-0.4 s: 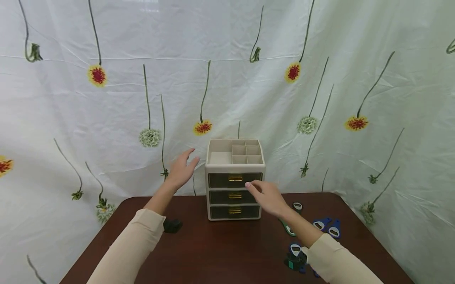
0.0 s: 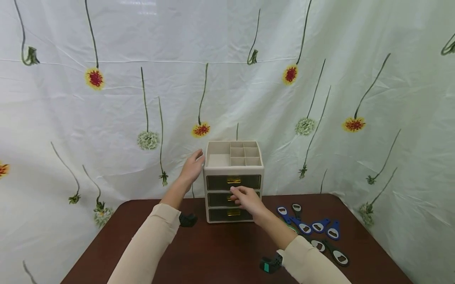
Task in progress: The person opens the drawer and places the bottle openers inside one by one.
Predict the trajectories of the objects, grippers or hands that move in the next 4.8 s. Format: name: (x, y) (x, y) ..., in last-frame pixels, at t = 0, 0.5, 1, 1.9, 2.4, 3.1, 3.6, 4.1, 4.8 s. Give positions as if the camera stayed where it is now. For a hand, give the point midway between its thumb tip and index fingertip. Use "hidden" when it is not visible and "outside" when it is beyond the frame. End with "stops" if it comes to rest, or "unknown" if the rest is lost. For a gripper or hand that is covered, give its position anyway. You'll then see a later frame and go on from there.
translucent top drawer with gold handle: (234, 182) (234, 182) (234, 183) (234, 186) (235, 189) (234, 193) (234, 196) stops
right hand: (222, 189) (220, 184) (222, 182) (223, 188) (223, 193) (222, 199) (222, 203) (223, 208) (235, 209)

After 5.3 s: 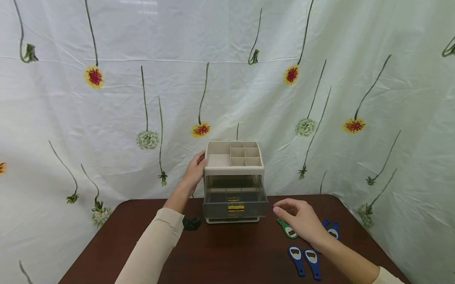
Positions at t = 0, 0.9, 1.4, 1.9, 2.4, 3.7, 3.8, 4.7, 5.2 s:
blue bottle opener: (296, 260) (296, 260) (293, 257) (295, 244) (294, 220) (236, 184) (229, 186) (220, 201) (220, 201)
right hand: (263, 208) (277, 249) (279, 251) (278, 241) (277, 221) (220, 179) (213, 182) (207, 180) (226, 182)

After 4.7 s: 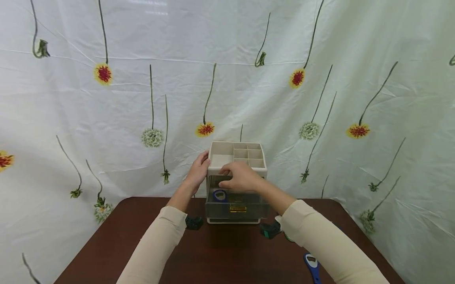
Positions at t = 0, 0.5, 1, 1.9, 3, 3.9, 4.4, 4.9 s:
blue bottle opener: (313, 267) (313, 267) (313, 267) (313, 267) (313, 267) (312, 265) (312, 252) (305, 218)
right hand: (210, 180) (229, 182) (248, 187) (276, 206) (293, 253) (293, 260) (292, 245) (286, 214)

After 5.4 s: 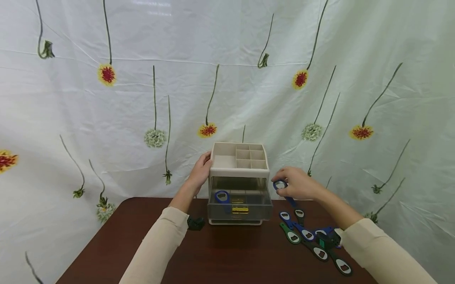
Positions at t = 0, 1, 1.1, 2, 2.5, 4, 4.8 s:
blue bottle opener: (284, 192) (241, 189) (241, 197) (236, 198) stops
black bottle opener: (316, 251) (316, 251) (316, 251) (316, 251) (316, 251) (315, 249) (317, 238)
right hand: (265, 186) (222, 185) (221, 184) (245, 181) (265, 185) (305, 251) (310, 240)

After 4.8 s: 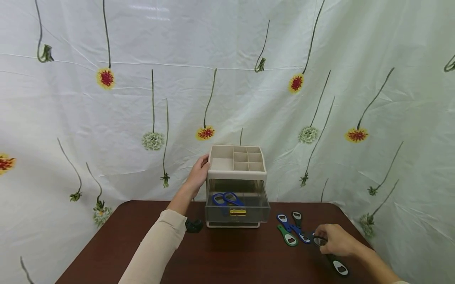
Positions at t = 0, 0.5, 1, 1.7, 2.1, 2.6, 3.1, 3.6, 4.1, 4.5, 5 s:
black bottle opener: (314, 239) (301, 199) (269, 186) (246, 190) (247, 193) stops
right hand: (307, 241) (293, 204) (263, 188) (239, 193) (237, 188) (252, 185) (271, 193) (280, 217) (283, 231) (280, 236) (281, 240)

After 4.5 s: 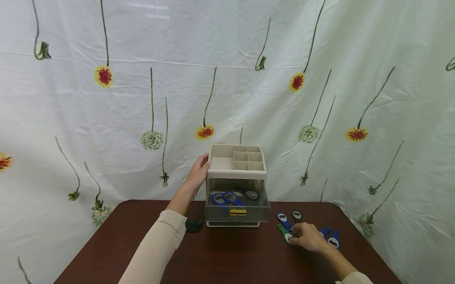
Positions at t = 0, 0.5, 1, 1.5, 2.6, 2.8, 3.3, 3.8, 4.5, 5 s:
green bottle opener: (286, 234) (285, 232) (285, 234) (290, 223) (290, 204) (286, 196) (264, 187) (252, 191) (248, 205) (248, 205)
right hand: (280, 235) (281, 240) (280, 240) (285, 226) (283, 208) (280, 201) (258, 191) (246, 194) (242, 203) (228, 217)

